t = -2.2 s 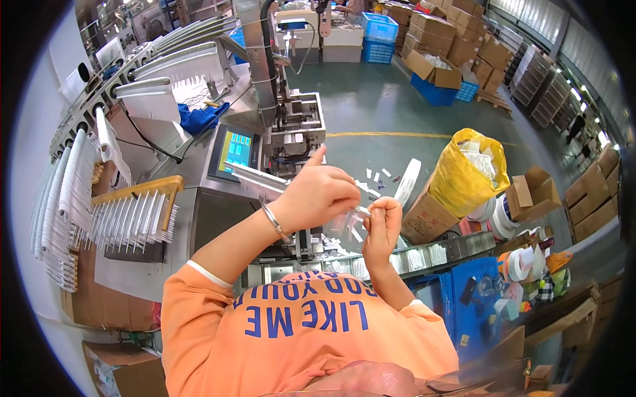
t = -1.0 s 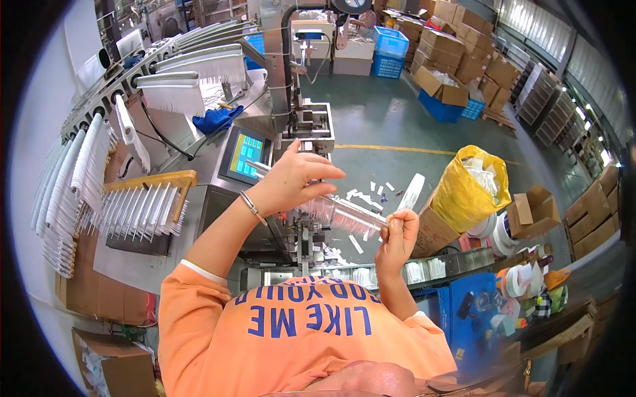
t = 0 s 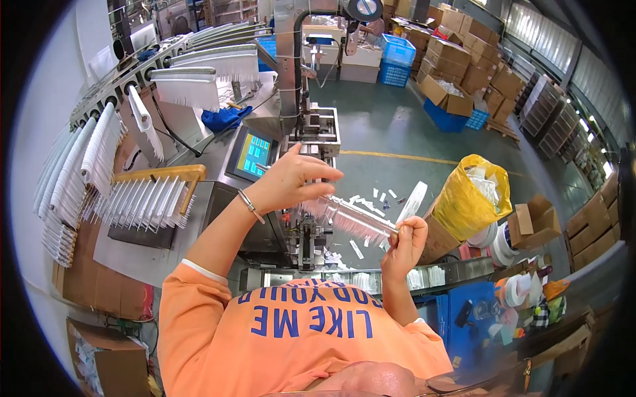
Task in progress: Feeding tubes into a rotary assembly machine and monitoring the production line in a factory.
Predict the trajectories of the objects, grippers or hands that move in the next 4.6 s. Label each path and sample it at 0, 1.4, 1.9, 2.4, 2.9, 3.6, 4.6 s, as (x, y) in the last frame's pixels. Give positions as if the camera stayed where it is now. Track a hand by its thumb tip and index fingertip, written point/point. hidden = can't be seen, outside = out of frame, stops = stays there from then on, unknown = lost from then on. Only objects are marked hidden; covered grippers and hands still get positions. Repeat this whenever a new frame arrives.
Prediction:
row of white hanging tubes: (333, 213) (355, 199) (362, 213) (367, 207) (359, 210) (351, 204) (370, 210)
thin metal transfer rod: (328, 198) (360, 190) (372, 204) (374, 197) (367, 199) (362, 195) (376, 202)
left hand: (331, 193)/(332, 186) (291, 134)/(294, 127) (292, 168)/(299, 165) (298, 164)/(307, 163) (296, 172)/(305, 172) (287, 166)/(297, 166) (300, 176)/(311, 176)
right hand: (407, 226)/(408, 222) (434, 227)/(435, 224) (438, 219)/(439, 216) (448, 213)/(447, 209) (443, 211)/(440, 208) (420, 211)/(421, 202) (446, 208)/(442, 205)

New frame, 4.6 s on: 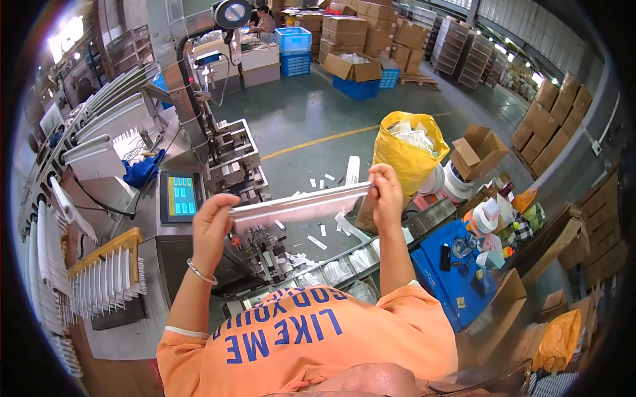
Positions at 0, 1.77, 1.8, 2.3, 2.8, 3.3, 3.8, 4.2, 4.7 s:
row of white hanging tubes: (298, 207) (399, 306) (396, 307) (366, 322) (363, 338) (363, 336) (360, 317) (341, 277) (275, 198)
thin metal transfer rod: (301, 198) (399, 291) (396, 293) (369, 302) (368, 316) (367, 316) (363, 301) (354, 264) (285, 186)
left hand: (221, 202)/(231, 198) (332, 243)/(340, 246) (328, 247)/(335, 251) (299, 260)/(309, 259) (301, 254)/(310, 255) (300, 266)/(310, 265) (296, 255)/(306, 253) (295, 233)/(304, 231) (225, 175)/(230, 171)
right hand: (374, 176)/(369, 174) (462, 311)/(457, 306) (460, 311)/(454, 306) (436, 324)/(431, 317) (433, 345)/(427, 340) (431, 338)/(426, 334) (429, 324)/(425, 319) (430, 290)/(426, 287) (360, 186)/(352, 190)

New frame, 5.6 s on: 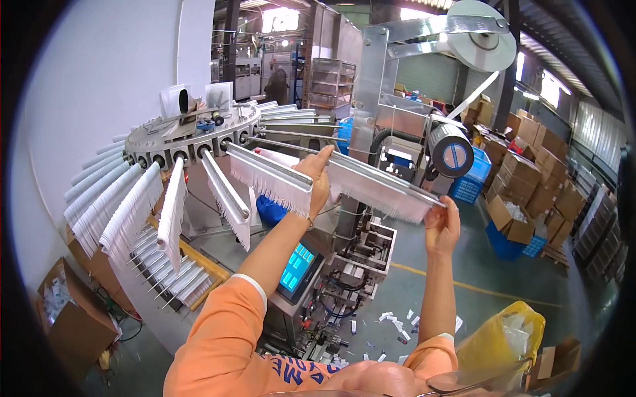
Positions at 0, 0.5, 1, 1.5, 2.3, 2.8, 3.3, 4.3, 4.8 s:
row of white hanging tubes: (380, 189) (279, 165) (262, 169) (261, 164) (259, 170) (259, 170) (259, 170) hidden hidden
thin metal transfer rod: (386, 178) (301, 148) (302, 150) (303, 151) (378, 171) (364, 296) (194, 339) hidden hidden
left hand: (321, 168)/(332, 148) (294, 294)/(300, 280) (177, 331)/(179, 328) (172, 329)/(174, 326) (172, 329)/(174, 325) (243, 345)/(245, 334) (174, 347)/(180, 340) (168, 257)/(171, 250) (177, 310)/(183, 305)
right hand: (452, 203)/(443, 199) (368, 154)/(358, 158) (373, 150)/(358, 164) (381, 154)/(366, 166) (432, 177)/(422, 188) (431, 286)/(422, 299) (278, 354)/(270, 342) outside outside

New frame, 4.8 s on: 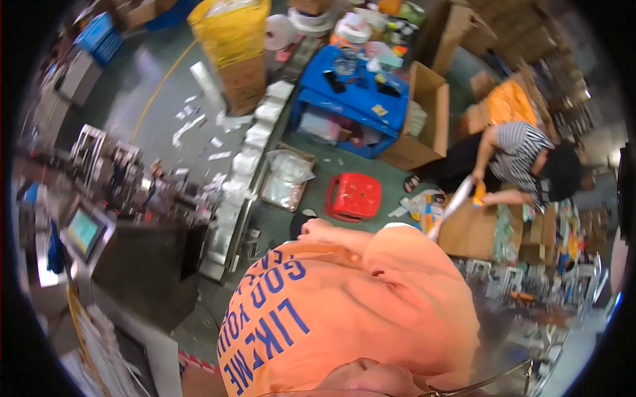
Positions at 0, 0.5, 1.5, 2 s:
left hand: (159, 353)/(151, 348) (216, 212)/(211, 202) (285, 210)/(285, 208) (293, 218)/(290, 210)
right hand: (301, 239)/(306, 234) (318, 191)/(318, 190) (324, 173)/(326, 174) (314, 143)/(310, 140)

